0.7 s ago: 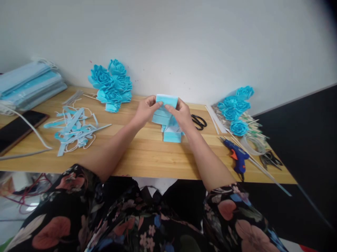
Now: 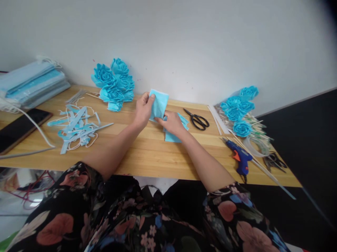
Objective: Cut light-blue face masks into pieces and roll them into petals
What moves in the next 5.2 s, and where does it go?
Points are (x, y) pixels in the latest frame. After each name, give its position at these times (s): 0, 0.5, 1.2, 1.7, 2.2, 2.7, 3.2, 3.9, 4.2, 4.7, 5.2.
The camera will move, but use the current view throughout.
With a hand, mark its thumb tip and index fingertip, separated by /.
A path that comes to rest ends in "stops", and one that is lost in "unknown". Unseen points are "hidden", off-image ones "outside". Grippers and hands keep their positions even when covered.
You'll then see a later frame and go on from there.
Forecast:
light-blue face mask piece: (159, 104) (163, 113) (164, 118) (165, 119) (174, 111) (176, 109) (169, 115) (167, 107) (160, 105) (157, 105) (165, 118)
left hand: (155, 93)/(155, 99) (164, 100)/(162, 104) (168, 107)/(164, 111) (169, 107)/(167, 111) (168, 107)/(164, 110) (167, 107)/(161, 110) (169, 103)/(168, 99) (166, 99)/(164, 104) (157, 92)/(157, 100) (153, 93)/(151, 101) (169, 108)/(165, 112)
right hand: (155, 118)/(160, 122) (173, 99)/(167, 101) (170, 103)/(170, 106) (170, 102)/(171, 108) (188, 93)/(187, 102) (194, 92)/(191, 102) (174, 101)/(174, 106) (163, 108)/(163, 108) (157, 115)/(162, 119) (150, 119)/(159, 125) (171, 102)/(168, 105)

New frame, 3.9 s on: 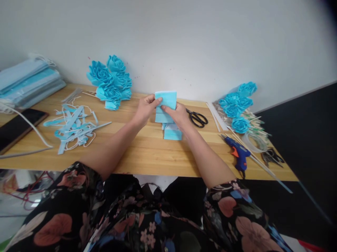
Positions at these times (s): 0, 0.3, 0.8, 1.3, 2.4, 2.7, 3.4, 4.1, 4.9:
light-blue face mask piece: (165, 105) (159, 103) (155, 103) (164, 116) (161, 112) (161, 112) (164, 119) (169, 112) (175, 106)
left hand: (164, 97)/(162, 102) (154, 90)/(155, 98) (151, 90)/(149, 99) (167, 105)/(163, 110) (164, 102)/(161, 107) (164, 102)/(162, 105) (170, 111)/(165, 114) (169, 110)/(162, 115) (169, 106)/(160, 113)
right hand: (161, 106)/(162, 105) (155, 113)/(161, 117) (148, 118)/(157, 123) (169, 100)/(166, 103) (176, 94)/(172, 106) (171, 99)/(171, 106) (168, 102)/(168, 106) (178, 96)/(176, 103) (190, 90)/(189, 100)

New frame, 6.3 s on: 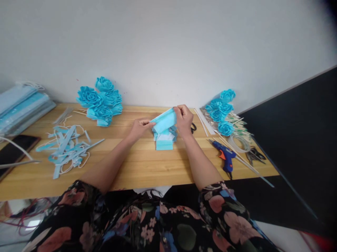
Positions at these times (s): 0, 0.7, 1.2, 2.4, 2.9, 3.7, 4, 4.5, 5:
light-blue face mask piece: (164, 120) (165, 120) (158, 125) (143, 117) (149, 123) (153, 133) (158, 122) (156, 119) (156, 118)
left hand: (157, 123)/(152, 129) (156, 123)/(154, 130) (149, 113)/(153, 111) (140, 109)/(140, 115) (148, 115)/(144, 121) (158, 124)/(154, 126) (152, 118)/(148, 121) (148, 113)/(145, 116) (146, 112)/(144, 114)
right hand: (176, 107)/(176, 112) (176, 106)/(177, 112) (164, 112)/(164, 116) (144, 131)/(149, 135) (159, 113)/(154, 114) (155, 117)/(158, 122) (166, 110)/(167, 114) (166, 111)/(166, 116) (168, 110)/(168, 116)

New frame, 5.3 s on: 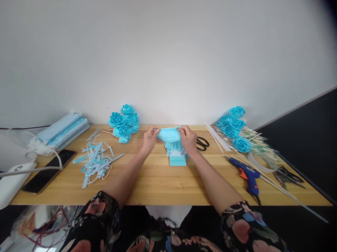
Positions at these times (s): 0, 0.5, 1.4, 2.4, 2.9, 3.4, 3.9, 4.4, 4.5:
light-blue face mask piece: (169, 135) (169, 135) (167, 130) (168, 136) (168, 136) (163, 137) (166, 143) (164, 142) (160, 138)
left hand: (161, 129)/(159, 130) (160, 131)/(158, 132) (161, 134)/(160, 132) (160, 130)/(159, 135) (161, 131)/(160, 133) (153, 128)/(151, 133) (159, 131)/(158, 135) (158, 130)/(157, 134) (153, 127)/(152, 131)
right hand: (179, 128)/(179, 132) (178, 129)/(176, 127) (178, 127)/(178, 130) (179, 127)/(179, 132) (179, 127)/(178, 132) (173, 130)/(173, 133) (170, 133)/(166, 132) (170, 136)/(167, 138) (172, 136)/(168, 137)

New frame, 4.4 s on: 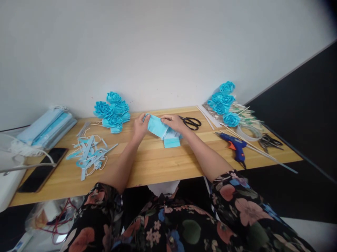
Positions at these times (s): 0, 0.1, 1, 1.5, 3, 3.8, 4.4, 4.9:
light-blue face mask piece: (157, 127) (153, 123) (154, 124) (152, 122) (164, 116) (161, 114) stops
left hand: (149, 115)/(149, 119) (143, 113)/(143, 117) (147, 113)/(147, 117) (143, 111)/(142, 115) (158, 121)/(157, 124) (153, 117)/(151, 120) (153, 115)/(150, 118) (155, 116)/(153, 119)
right hand: (162, 120)/(159, 122) (163, 120)/(160, 122) (162, 119)/(161, 123) (164, 116)/(161, 117) (169, 108)/(170, 109) (171, 108)/(171, 108) (170, 109)/(170, 110) (169, 108)/(170, 115)

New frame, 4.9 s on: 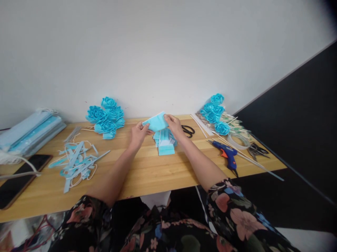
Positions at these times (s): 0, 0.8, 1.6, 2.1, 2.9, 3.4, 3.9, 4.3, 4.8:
light-blue face mask piece: (156, 122) (157, 126) (154, 130) (153, 129) (144, 125) (149, 130) (158, 130) (160, 128) (160, 128)
left hand: (151, 123)/(149, 126) (149, 122)/(148, 127) (146, 121)/(146, 120) (153, 125)/(152, 128) (139, 117)/(137, 126) (145, 121)/(143, 127) (154, 127)/(153, 130) (155, 129)/(153, 134) (156, 130)/(151, 135)
right hand: (165, 115)/(165, 122) (165, 116)/(170, 124) (161, 119)/(165, 127) (153, 124)/(153, 120) (149, 136)/(152, 138) (156, 121)/(154, 125) (162, 118)/(161, 120) (166, 115)/(165, 118) (166, 116)/(166, 118)

